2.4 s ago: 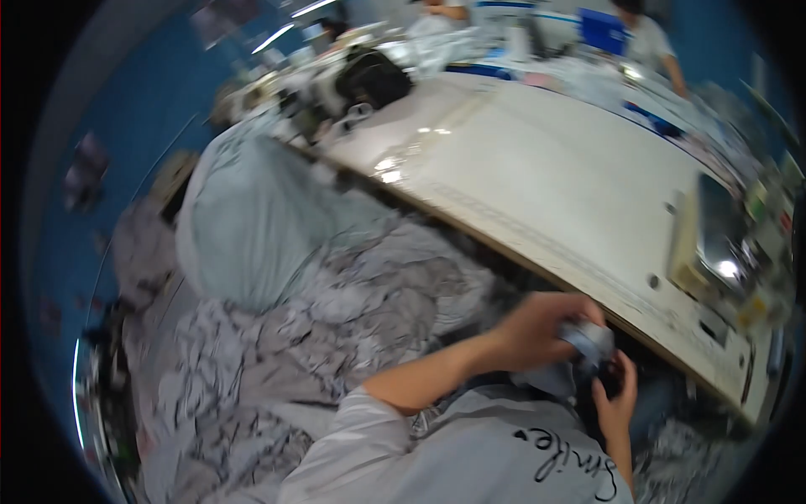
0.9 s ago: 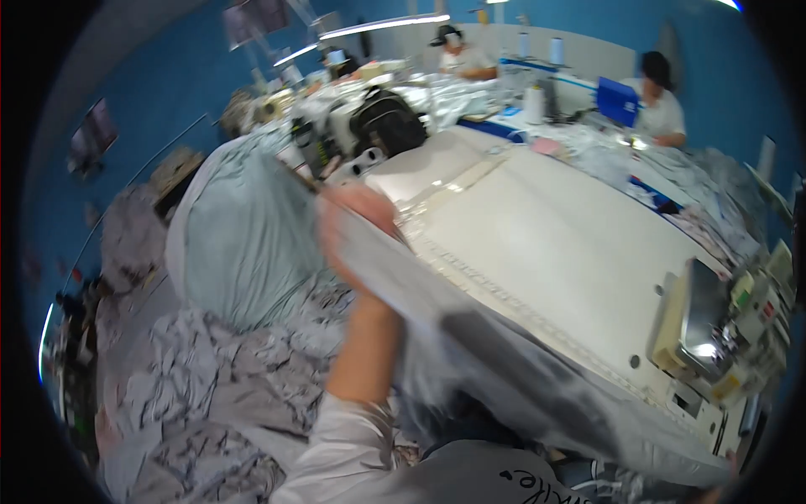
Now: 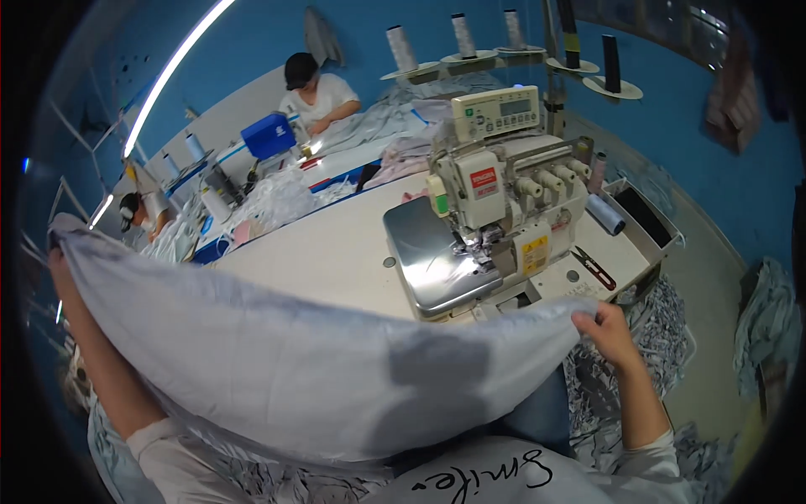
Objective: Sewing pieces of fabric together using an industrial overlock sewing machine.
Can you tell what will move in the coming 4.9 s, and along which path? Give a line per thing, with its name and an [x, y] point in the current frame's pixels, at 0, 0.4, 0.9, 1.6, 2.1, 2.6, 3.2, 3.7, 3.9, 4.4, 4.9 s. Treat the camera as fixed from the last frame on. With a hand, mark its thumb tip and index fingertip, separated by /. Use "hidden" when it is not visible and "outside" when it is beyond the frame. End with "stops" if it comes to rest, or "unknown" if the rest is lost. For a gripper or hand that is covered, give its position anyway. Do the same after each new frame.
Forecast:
large light gray-blue fabric piece with ties: [315, 372] [439, 349] [375, 354] [385, 347] [392, 350] [398, 343] [402, 338] [402, 343] [401, 351] [402, 348] [408, 332]
left hand: [74, 276]/[78, 267] [327, 295]/[319, 260] [230, 259]/[225, 253] [419, 290]/[419, 288] [437, 292]/[442, 283] [449, 278]/[452, 269] [450, 278]/[452, 261] [461, 311]/[471, 297] [452, 311]/[463, 294] [433, 315]/[457, 294] [416, 268]/[439, 254]
right hand: [570, 319]/[568, 314] [536, 306]/[536, 289] [465, 294]/[462, 274] [458, 304]/[464, 276] [465, 290]/[474, 282] [476, 269]/[487, 273] [491, 289]/[498, 273] [492, 339]/[506, 291] [487, 315]/[504, 279] [482, 311]/[486, 323] [477, 299]/[480, 308]

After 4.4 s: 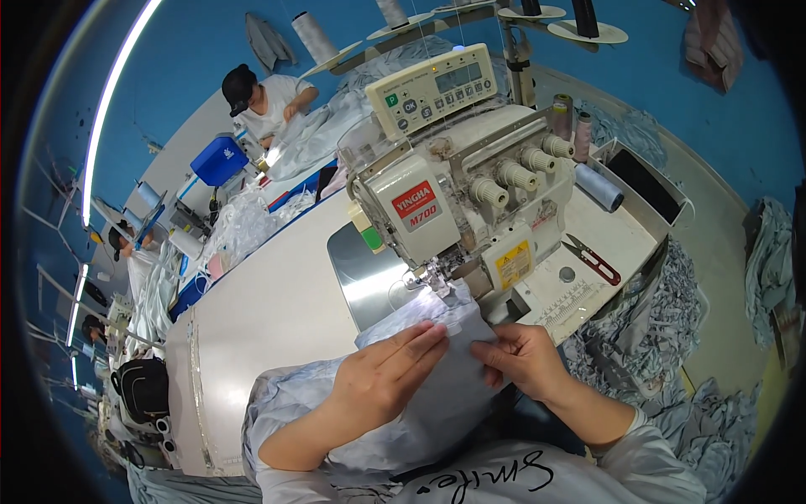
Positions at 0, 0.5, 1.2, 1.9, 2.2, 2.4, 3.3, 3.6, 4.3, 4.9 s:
large light gray-blue fabric piece with ties: [384, 409] [389, 390] [395, 380] [395, 375] [385, 369] [374, 372] [327, 334] [309, 304] [365, 364] [341, 339]
left hand: [415, 366]/[441, 340] [386, 306]/[412, 287] [354, 447]/[347, 441] [300, 427]/[307, 426] [267, 393]/[273, 390] [244, 363]/[250, 358] [142, 204]/[149, 193] [130, 133]/[136, 119] [339, 404]/[325, 399] [221, 291]/[207, 283]
right hand: [475, 348]/[482, 358] [468, 338]/[473, 345] [526, 316]/[543, 323] [467, 332]/[474, 346] [468, 335]/[473, 344] [466, 337]/[472, 345] [467, 339]/[474, 344] [470, 338]/[476, 342] [465, 338]/[471, 343] [473, 332]/[477, 335]

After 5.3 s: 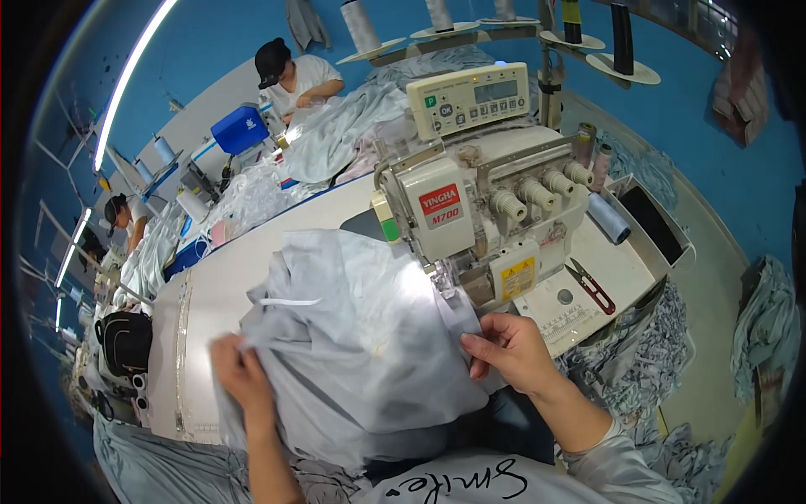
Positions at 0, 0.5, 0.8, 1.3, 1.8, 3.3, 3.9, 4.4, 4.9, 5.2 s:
large light gray-blue fabric piece with ties: [353, 346] [310, 308] [288, 295] [353, 344] [321, 312] [297, 291] [337, 328] [346, 340] [323, 311] [302, 292]
left hand: [249, 349]/[243, 341] [135, 137]/[130, 133] [133, 109]/[128, 104] [273, 352]/[272, 353] [170, 155]/[165, 151] [148, 73]/[146, 73] [300, 371]/[296, 360] [224, 241]/[224, 235] [191, 143]/[188, 141] [174, 90]/[171, 87]

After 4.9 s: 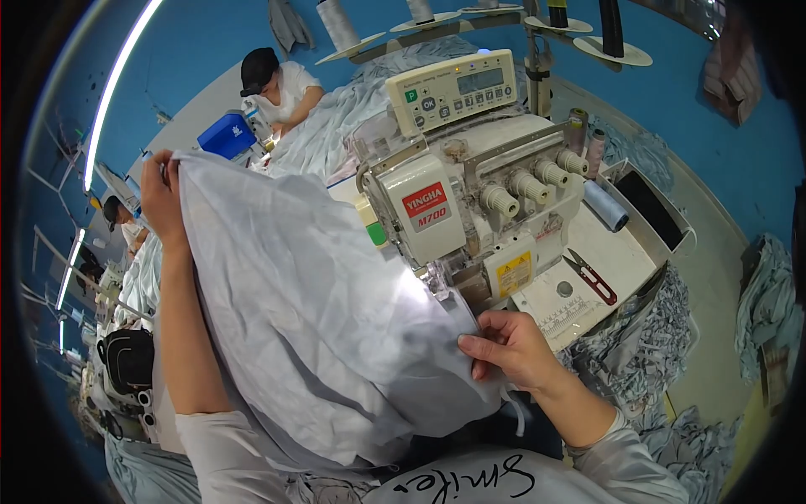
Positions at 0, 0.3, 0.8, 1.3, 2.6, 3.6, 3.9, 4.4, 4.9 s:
large light gray-blue fabric piece with ties: [315, 321] [292, 303] [314, 312] [298, 317] [307, 310] [292, 363] [301, 357] [305, 352] [310, 350]
left hand: [172, 157]/[169, 155] [152, 105]/[150, 102] [227, 235]/[224, 237] [438, 386]/[468, 346] [410, 358]/[440, 328] [378, 327]/[380, 315] [388, 359]/[397, 346] [418, 332]/[429, 319] [409, 326]/[420, 312]
right hand: [462, 342]/[470, 346] [462, 343]/[470, 345] [461, 340]/[463, 342] [464, 411]/[462, 398] [479, 342]/[466, 326] [479, 404]/[494, 387] [473, 445]/[484, 439] [466, 359]/[461, 356] [468, 354]/[471, 361]

